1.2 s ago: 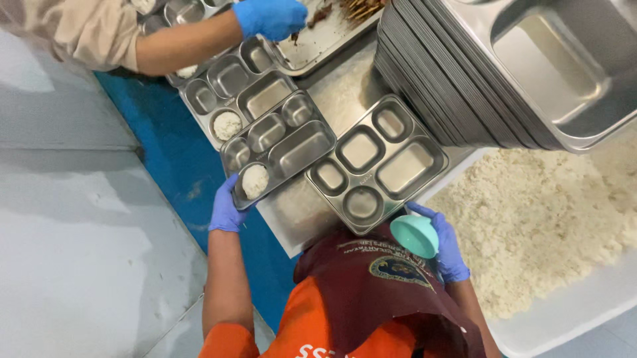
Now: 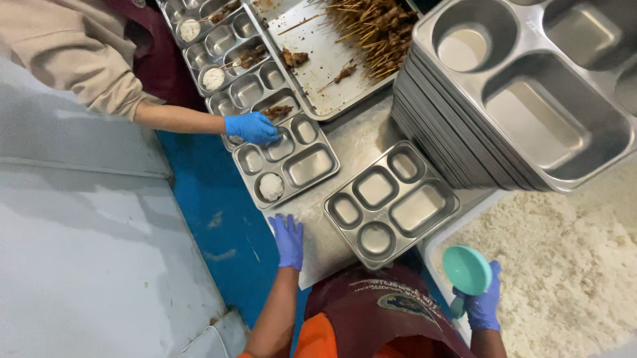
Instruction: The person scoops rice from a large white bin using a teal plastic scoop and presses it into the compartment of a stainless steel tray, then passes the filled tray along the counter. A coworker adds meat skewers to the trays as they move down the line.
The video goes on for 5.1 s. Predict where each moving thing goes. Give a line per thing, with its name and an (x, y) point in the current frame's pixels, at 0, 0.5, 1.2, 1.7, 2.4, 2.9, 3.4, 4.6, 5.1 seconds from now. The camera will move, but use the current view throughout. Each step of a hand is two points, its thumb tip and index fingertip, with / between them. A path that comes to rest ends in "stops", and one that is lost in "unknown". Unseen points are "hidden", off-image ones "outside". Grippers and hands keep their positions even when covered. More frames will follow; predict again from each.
teal plastic scoop: (467, 271) (500, 332) (477, 336) (497, 340) (496, 300) (479, 310) (463, 324) (492, 250) (488, 328)
steel compartment tray: (391, 204) (391, 204) (391, 204) (376, 204) (370, 206) (372, 206) (375, 205) (298, 176) (272, 146)
left hand: (279, 217)/(271, 211) (332, 244)/(328, 230) (299, 242)/(307, 239) (314, 240)/(321, 229) (329, 234)/(340, 226) (324, 235)/(332, 224) (325, 235)/(334, 224) (255, 204)/(272, 197) (230, 190)/(247, 175)
right hand: (496, 263)/(465, 257) (517, 331)/(510, 337) (492, 330)/(497, 334) (502, 328)/(504, 347) (505, 293)/(509, 299) (492, 306)/(498, 310) (471, 314)/(471, 309) (521, 255)/(504, 251) (505, 328)/(503, 335)

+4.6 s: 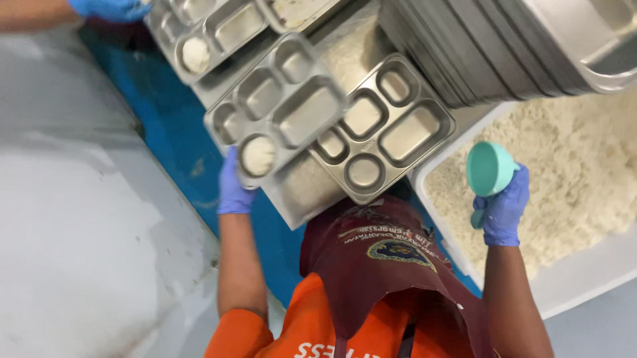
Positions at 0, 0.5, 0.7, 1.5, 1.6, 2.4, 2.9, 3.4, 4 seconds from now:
teal plastic scoop: (489, 169) (475, 242) (468, 224) (476, 227) (478, 215) (476, 204) (432, 213) (462, 198) (477, 158)
steel compartment tray: (277, 107) (242, 74) stops
steel compartment tray: (383, 129) (383, 129) (383, 129) (383, 129) (383, 129) (372, 135) (354, 146) (373, 128) (345, 123)
left hand: (233, 145)/(251, 136) (202, 132)/(219, 114) (224, 162)/(214, 155) (299, 195)/(312, 190) (305, 192)/(319, 188) (332, 178)/(342, 166) (317, 182)/(325, 171) (336, 174)/(347, 160) (294, 167)/(312, 157)
right hand: (518, 171)/(501, 168) (491, 240)/(488, 246) (478, 220)/(484, 225) (484, 223)/(478, 234) (486, 212)/(479, 222) (483, 195)/(477, 206) (443, 199)/(444, 205) (469, 189)/(455, 190) (505, 159)/(491, 152)

